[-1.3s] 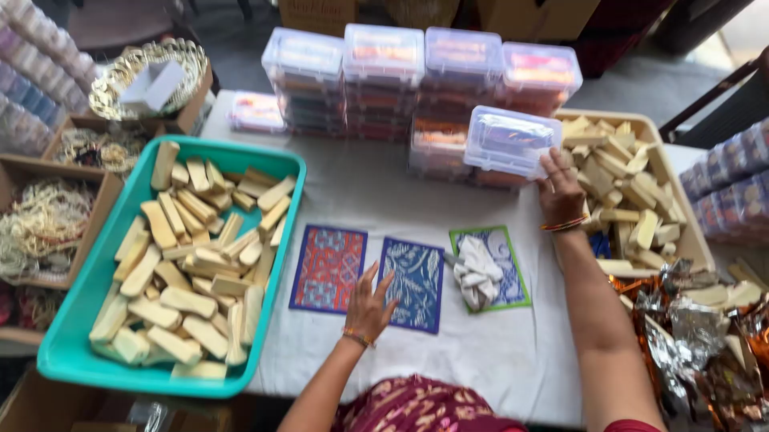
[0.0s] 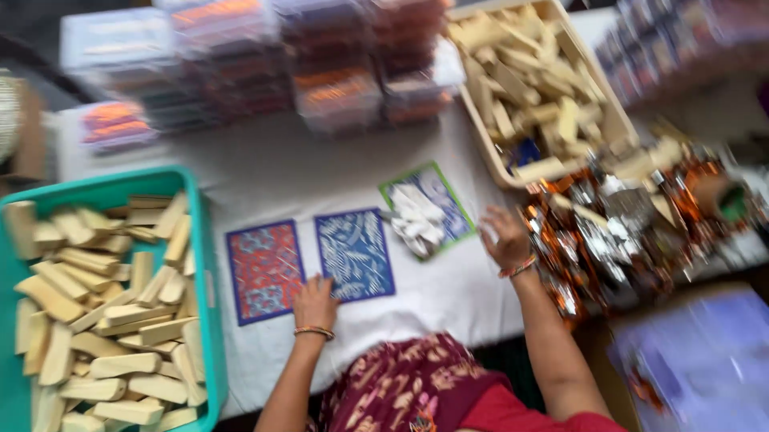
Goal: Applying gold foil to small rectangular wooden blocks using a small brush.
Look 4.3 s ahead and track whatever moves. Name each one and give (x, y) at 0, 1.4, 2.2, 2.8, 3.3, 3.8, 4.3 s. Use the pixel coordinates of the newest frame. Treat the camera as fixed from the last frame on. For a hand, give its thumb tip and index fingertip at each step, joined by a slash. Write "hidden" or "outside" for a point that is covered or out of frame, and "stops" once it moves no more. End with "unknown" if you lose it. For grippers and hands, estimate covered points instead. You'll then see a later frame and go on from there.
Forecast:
white rag: (416, 218) (413, 223) (396, 232) (398, 231) (413, 240) (408, 242) (420, 218)
flat metal blade: (384, 214) (384, 214) hidden hidden (416, 211) (454, 212) hidden
left hand: (338, 302)/(329, 279) (153, 327)/(86, 340) (185, 335)/(166, 340) (167, 356)/(110, 361) (73, 379)/(61, 374) (123, 326)/(82, 322) (91, 320)/(69, 316)
right hand: (481, 228)/(483, 219) (416, 267)/(419, 234) (398, 236)/(397, 216) (409, 231)/(398, 223) (411, 233)/(422, 225) (442, 220)/(445, 213) (428, 235)/(427, 223)

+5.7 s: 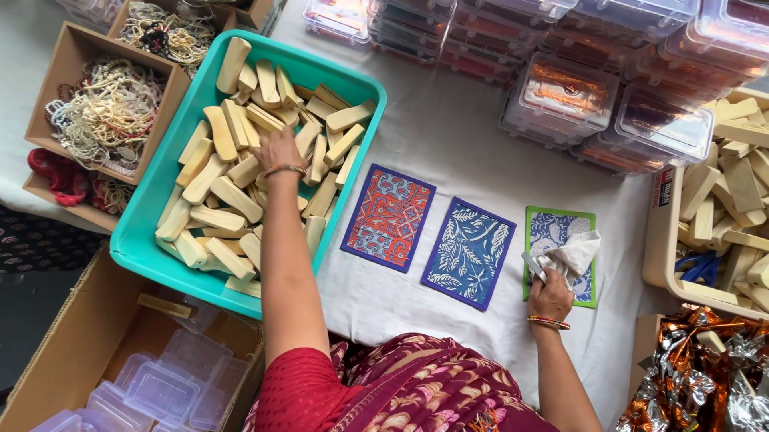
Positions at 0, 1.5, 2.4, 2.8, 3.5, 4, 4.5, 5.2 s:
white rag: (572, 253) (574, 258) (587, 286) (643, 359) stops
flat metal blade: (535, 266) (532, 265) (539, 281) (483, 273) (488, 273) (477, 286) (474, 277) (473, 275)
pale wooden block: hidden hidden (457, 239) (474, 268) (475, 274) stops
left hand: (300, 162)/(288, 137) (320, 158)/(308, 149) (454, 244)/(449, 240) (470, 258)/(479, 248) (468, 264)/(480, 251) (474, 266)/(484, 253) (471, 267)/(484, 251) (471, 261)/(483, 254)
right hand: (539, 274)/(545, 270) (541, 275)/(547, 270) (535, 283)/(548, 280) (492, 285)/(493, 283) (505, 286)/(504, 285) (492, 293)/(487, 296) (482, 292)/(479, 309) (478, 293)/(471, 291)

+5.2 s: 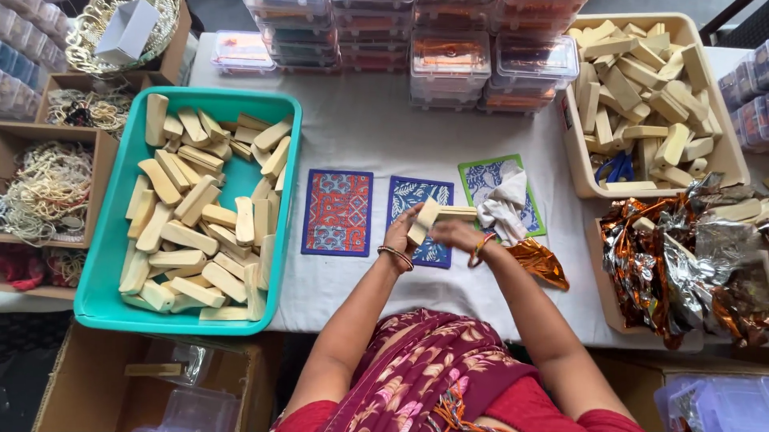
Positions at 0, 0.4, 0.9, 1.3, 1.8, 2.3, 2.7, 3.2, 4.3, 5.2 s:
flat metal blade: (420, 226) (420, 226) (549, 26) outside (586, 9) (516, 88) (472, 137) (429, 185) (441, 163) (536, 255)
pale wooden block: (423, 221) (420, 217) (404, 222) (397, 219) (408, 227) (410, 238) (397, 240) (402, 237) (402, 238) (433, 239)
open clear plastic box with silver foil piece: outside outside outside outside outside (458, 151) (460, 171) (444, 164) (460, 142) (460, 142)
orange and silver foil scrap: (538, 262) (538, 262) (538, 262) (538, 262) (538, 262) (538, 262) (538, 262) (538, 262) (538, 262) (598, 268)
left hand: (412, 212)/(421, 204) (406, 207)/(417, 203) (395, 216)/(404, 206) (388, 214)/(396, 205) (397, 221)/(406, 214) (401, 232)/(410, 224) (387, 234)/(394, 227) (392, 232)/(402, 224) (395, 231)/(401, 221) (422, 229)/(434, 219)
right hand: (429, 240)/(425, 243) (433, 231)/(433, 244) (544, 41)/(559, 20) outside (596, 6)/outside (484, 181)/(482, 178) (474, 193)/(475, 192) (451, 186)/(449, 189) (441, 179)/(454, 168) (520, 261)/(549, 252)

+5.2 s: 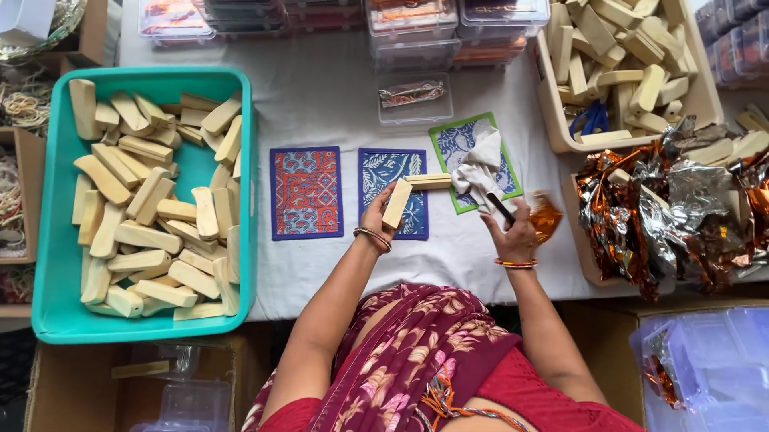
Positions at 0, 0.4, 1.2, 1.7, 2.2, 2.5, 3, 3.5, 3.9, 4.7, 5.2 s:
flat metal blade: (500, 208) (545, 215) (605, 254) (641, 245) (465, 240) (497, 245) (548, 251) (594, 257) (616, 253) (619, 260) (610, 251)
pale wooden block: (396, 203) (394, 207) (406, 208) (406, 210) (418, 207) (425, 205) (406, 216) stops
orange and silver foil scrap: (543, 218) (569, 226) (544, 247) (544, 247) (394, 230) (405, 235) (610, 262) (616, 252) (613, 262) (607, 267) (609, 259)
left hand: (384, 194)/(396, 182) (385, 196)/(393, 186) (398, 197)/(406, 187) (398, 199)/(406, 189) (396, 203)/(412, 201) (414, 209)/(421, 197) (401, 206)/(404, 199) (405, 210)/(408, 203) (403, 209)/(406, 202) (393, 211)/(396, 204) (400, 207)/(402, 200)
right hand: (485, 216)/(513, 204) (540, 230)/(562, 212) (607, 263)/(612, 258) (612, 253)/(608, 259) (447, 244)/(455, 238) (420, 246)/(423, 228) (627, 284)/(622, 281) (594, 259)/(610, 267) (612, 261)/(625, 255) (603, 271)/(633, 265) (616, 268)/(629, 258)

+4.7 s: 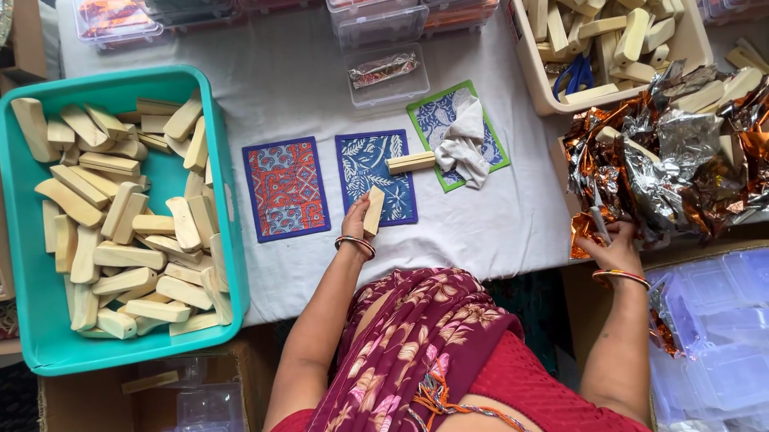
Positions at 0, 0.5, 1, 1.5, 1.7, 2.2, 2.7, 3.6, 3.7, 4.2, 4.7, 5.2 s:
flat metal blade: (600, 224) (591, 215) (567, 202) (360, 191) (354, 188) (351, 184) (361, 165) (349, 186) (355, 174) (365, 182) (361, 196) (361, 198)
pale wooden block: (374, 210) (379, 207) (380, 202) (351, 184) (347, 185) (348, 181) (344, 192) (340, 192) (340, 192) (351, 194) (356, 195) (359, 199)
left hand: (366, 201)/(369, 192) (372, 196)/(374, 188) (371, 186)/(377, 182) (344, 173)/(351, 158) (340, 173)/(346, 161) (344, 165)/(348, 156) (342, 172)/(350, 172) (325, 170)/(352, 169) (318, 172)/(352, 167) (327, 179)/(358, 179) (351, 180)/(360, 181) (349, 176)/(363, 178)
right hand: (583, 238)/(614, 228) (597, 232)/(610, 221) (566, 215)/(575, 213) (377, 195)/(383, 193) (372, 189)/(380, 187) (364, 189)/(372, 192) (371, 183)/(384, 183) (368, 192)/(367, 185) (373, 186)/(377, 182) (377, 183)/(388, 183) (381, 194)/(390, 190) (378, 205)/(385, 212)

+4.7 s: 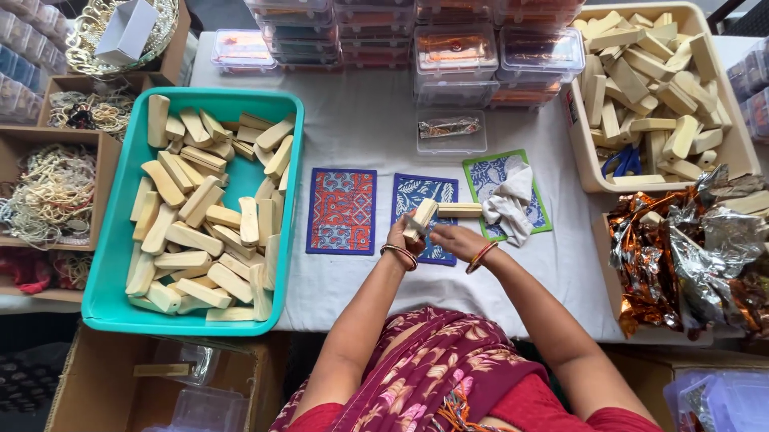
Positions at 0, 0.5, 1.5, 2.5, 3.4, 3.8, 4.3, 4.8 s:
flat metal blade: (417, 226) (420, 225) (440, 218) (443, 204) (426, 226) (441, 230) (417, 234) (426, 234)
pale wooden block: (421, 218) (420, 224) (434, 249) stops
pale wooden block: (460, 210) (460, 210) (420, 222) (421, 216) (426, 215) (425, 215) (426, 214) (433, 220)
left hand: (411, 208)/(419, 212) (408, 206)/(420, 211) (415, 207)/(427, 203) (414, 206)/(421, 197) (416, 207)/(430, 204) (416, 210)/(428, 204) (416, 202)/(424, 201) (428, 208)/(435, 198)
right hand: (437, 227)/(443, 226) (435, 234)/(438, 243) (435, 220)/(445, 222) (441, 216)/(450, 218) (437, 224)/(446, 225) (441, 226)/(451, 229) stops

